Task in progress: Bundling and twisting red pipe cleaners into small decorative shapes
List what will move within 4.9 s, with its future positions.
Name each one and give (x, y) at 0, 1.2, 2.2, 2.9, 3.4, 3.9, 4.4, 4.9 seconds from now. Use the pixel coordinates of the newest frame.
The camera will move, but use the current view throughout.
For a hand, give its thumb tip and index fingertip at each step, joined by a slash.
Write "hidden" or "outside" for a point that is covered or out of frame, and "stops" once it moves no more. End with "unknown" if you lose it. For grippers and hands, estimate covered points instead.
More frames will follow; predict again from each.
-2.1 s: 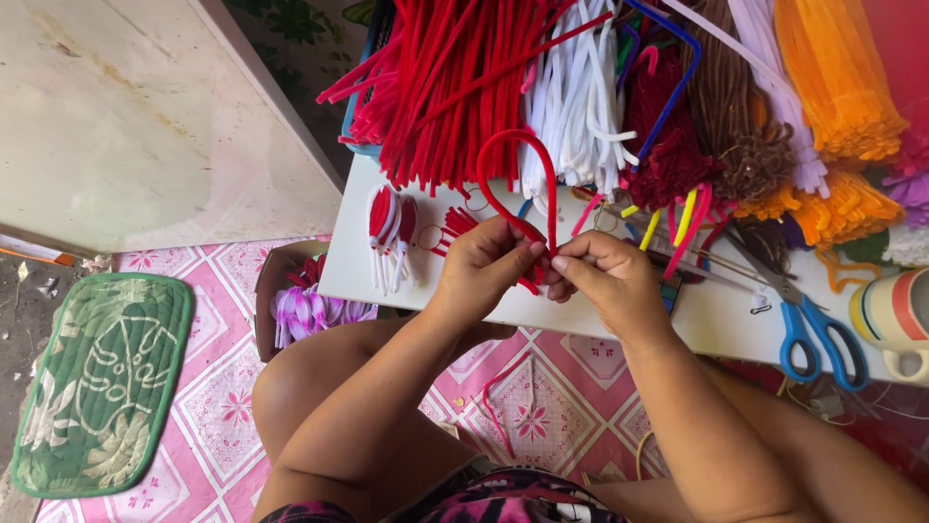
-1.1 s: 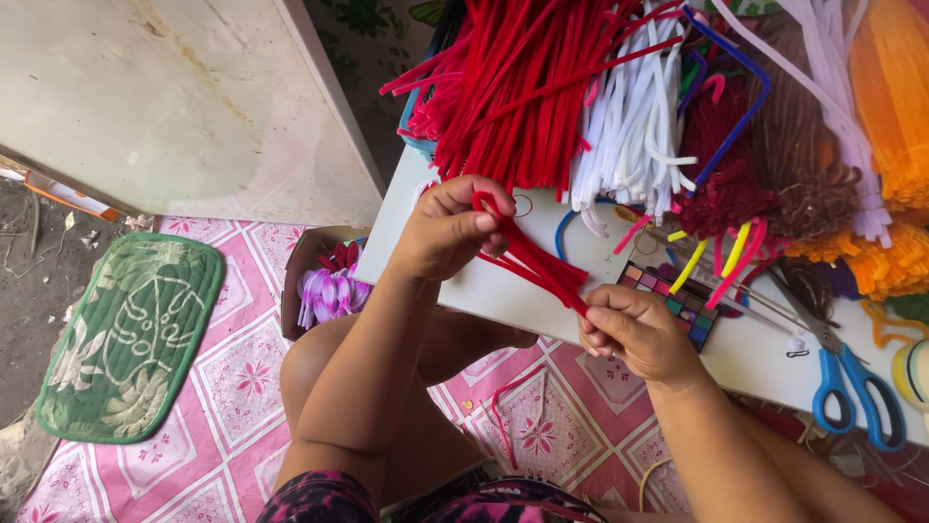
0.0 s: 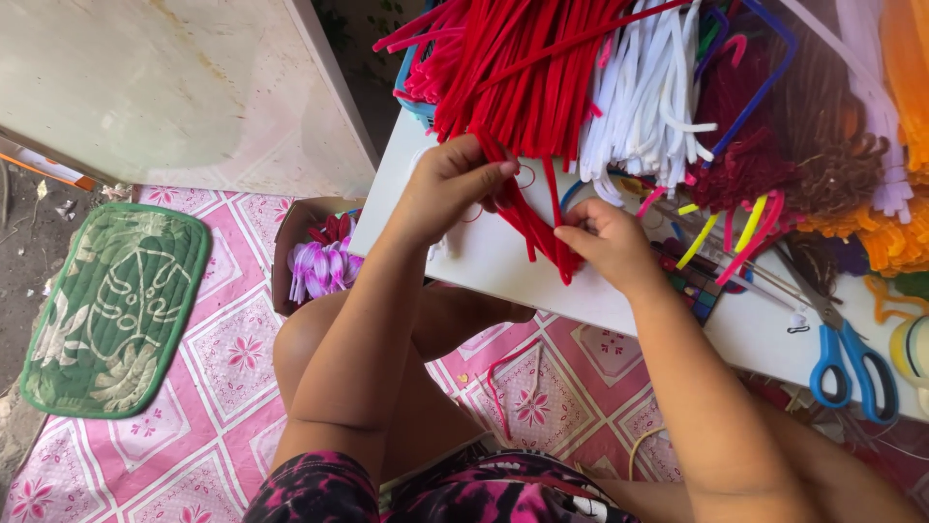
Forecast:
red pipe cleaner petal: (525, 215) (561, 225) (569, 256) (582, 249) (580, 222) (598, 201) (587, 223) (554, 203)
left hand: (513, 169)/(506, 173) (561, 204)/(564, 194) (561, 265)/(562, 260) (588, 222)/(587, 229) (587, 197)/(581, 202) (633, 215)/(621, 245) (607, 226)/(578, 253) (572, 208)/(548, 236)
right hand: (557, 233)/(565, 230) (591, 221)/(581, 216) (582, 267)/(585, 283) (595, 230)/(595, 249) (557, 236)/(549, 254) (574, 238)/(562, 263) (602, 201)/(594, 191) (694, 139)/(700, 110)

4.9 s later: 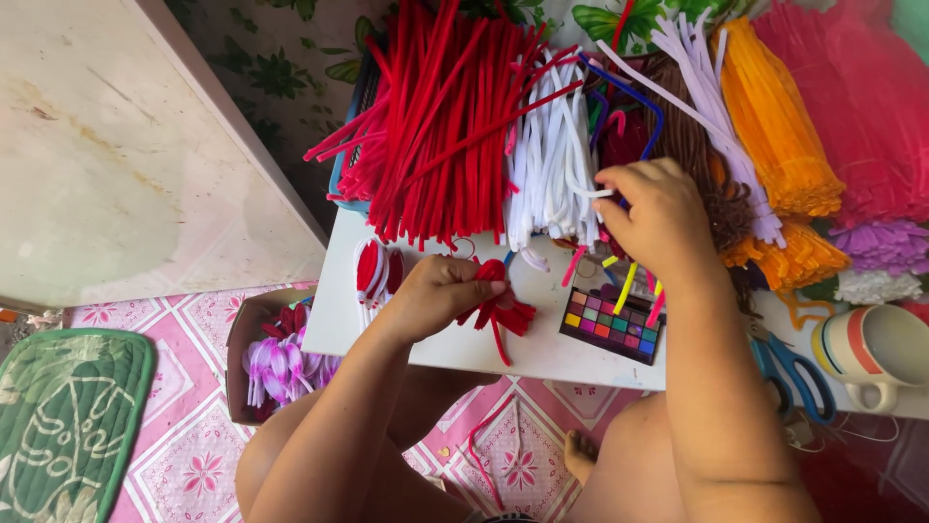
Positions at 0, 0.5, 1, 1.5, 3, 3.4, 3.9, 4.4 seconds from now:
red pipe cleaner petal: (489, 283) (497, 288) (489, 292) (477, 280) (445, 249) (374, 219) (509, 285) (536, 315)
white pipe cleaner: hidden (583, 182) (582, 184) (521, 306) (482, 277) (456, 233) (546, 346) (547, 330)
left hand: (506, 286)/(489, 314) (512, 286)/(499, 310) (503, 293)/(501, 309) (498, 285)/(485, 313) (448, 248)/(445, 237) (380, 215)/(369, 244) (504, 285)/(502, 281) (526, 313)/(520, 312)
right hand: (601, 204)/(601, 181) (604, 183)/(601, 177) (597, 185)/(590, 175) (548, 337)/(556, 340) (505, 296)/(506, 276) (611, 248)/(602, 219) (576, 235)/(549, 223) (531, 241)/(514, 220)

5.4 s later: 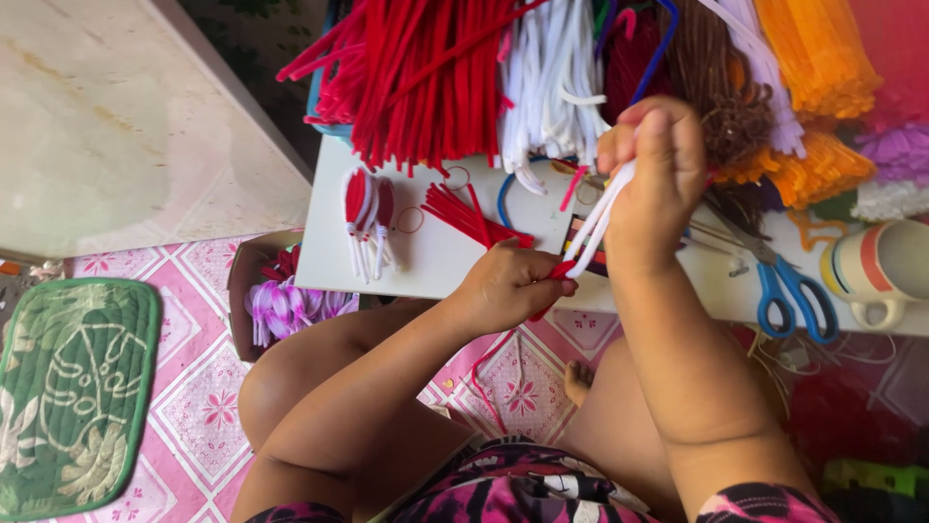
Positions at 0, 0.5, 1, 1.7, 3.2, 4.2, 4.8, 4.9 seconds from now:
red pipe cleaner petal: (557, 276) (557, 287) (543, 302) (520, 290) (515, 286) (512, 244) (511, 214) (507, 214)
white pipe cleaner: (598, 221) (587, 272) (571, 288) (557, 271) (560, 266) (528, 219) (512, 194) (509, 196)
left hand: (563, 285)/(552, 300) (562, 297)/(526, 302) (547, 318)/(523, 329) (546, 278)/(549, 280) (544, 275)/(538, 281) (526, 218)/(514, 217) (488, 205)/(486, 192) (474, 198)/(474, 194)
right hand: (659, 115)/(627, 120) (569, 301)/(554, 249) (564, 298)/(571, 295) (552, 266)/(587, 274) (560, 260)/(545, 259) (538, 234)/(536, 235) (540, 202)/(538, 206) (540, 202)/(538, 208)

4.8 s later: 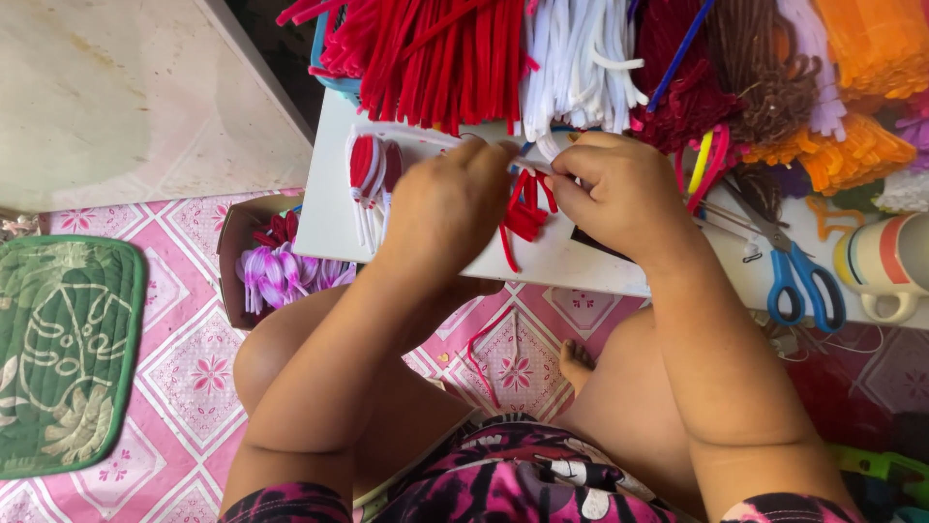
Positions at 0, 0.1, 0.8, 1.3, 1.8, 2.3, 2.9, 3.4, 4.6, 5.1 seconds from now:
red pipe cleaner petal: (528, 186) (524, 185) (538, 203) (539, 194) (542, 201) (541, 207) (527, 209) hidden (526, 268) (518, 266)
white pipe cleaner: (531, 164) (527, 166) (543, 170) (542, 161) (550, 165) (543, 180) (525, 189) hidden (528, 285) (526, 279)
left hand: (505, 174)/(504, 160) (490, 167)/(490, 162) (521, 203)/(515, 204) (516, 195)/(511, 200) (523, 193)/(517, 203) (552, 222)/(552, 207) (561, 215)/(553, 237) (519, 248)/(520, 260) (560, 266)/(577, 281) (556, 248)/(563, 260)
right hand: (560, 174)/(558, 178) (560, 174)/(557, 181) (560, 180)/(568, 197) (561, 202)/(553, 204) (517, 226)/(504, 225) (507, 258)/(502, 270) (513, 267)/(509, 278) (563, 240)/(579, 254) (551, 241)/(556, 233) (552, 225)/(556, 230)

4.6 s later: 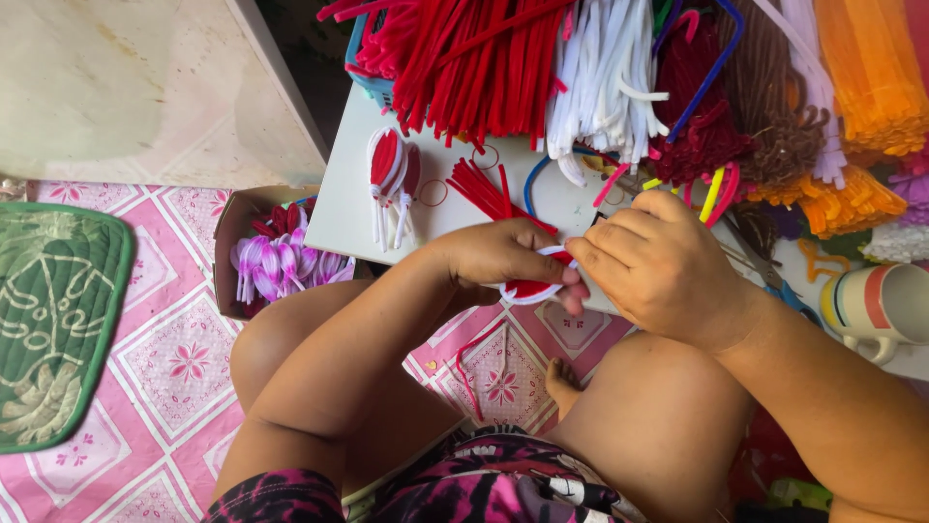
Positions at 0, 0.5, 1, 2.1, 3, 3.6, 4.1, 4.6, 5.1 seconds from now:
red pipe cleaner petal: (537, 279) (530, 277) (541, 264) hidden (553, 275) (535, 300) (581, 192) (568, 255) (566, 266)
white pipe cleaner: (540, 295) (538, 290) (579, 236) (583, 242) (592, 242) (562, 295) (566, 205) (553, 253) (554, 262)
left hand: (571, 280)/(586, 297) (570, 263)/(574, 275) (581, 244)/(578, 262) (574, 258)/(562, 265) (591, 257)/(581, 273) (570, 276)/(573, 295) (564, 225)/(552, 108) (574, 260)/(569, 265) (584, 270)/(581, 271)
right hand: (571, 254)/(574, 247) (571, 239)/(574, 244) (631, 217)/(630, 225) (583, 219)/(604, 216) (591, 247)/(589, 243) (586, 270)/(600, 252) (598, 241)/(608, 239) (569, 224)/(575, 217) (609, 224)/(592, 220)

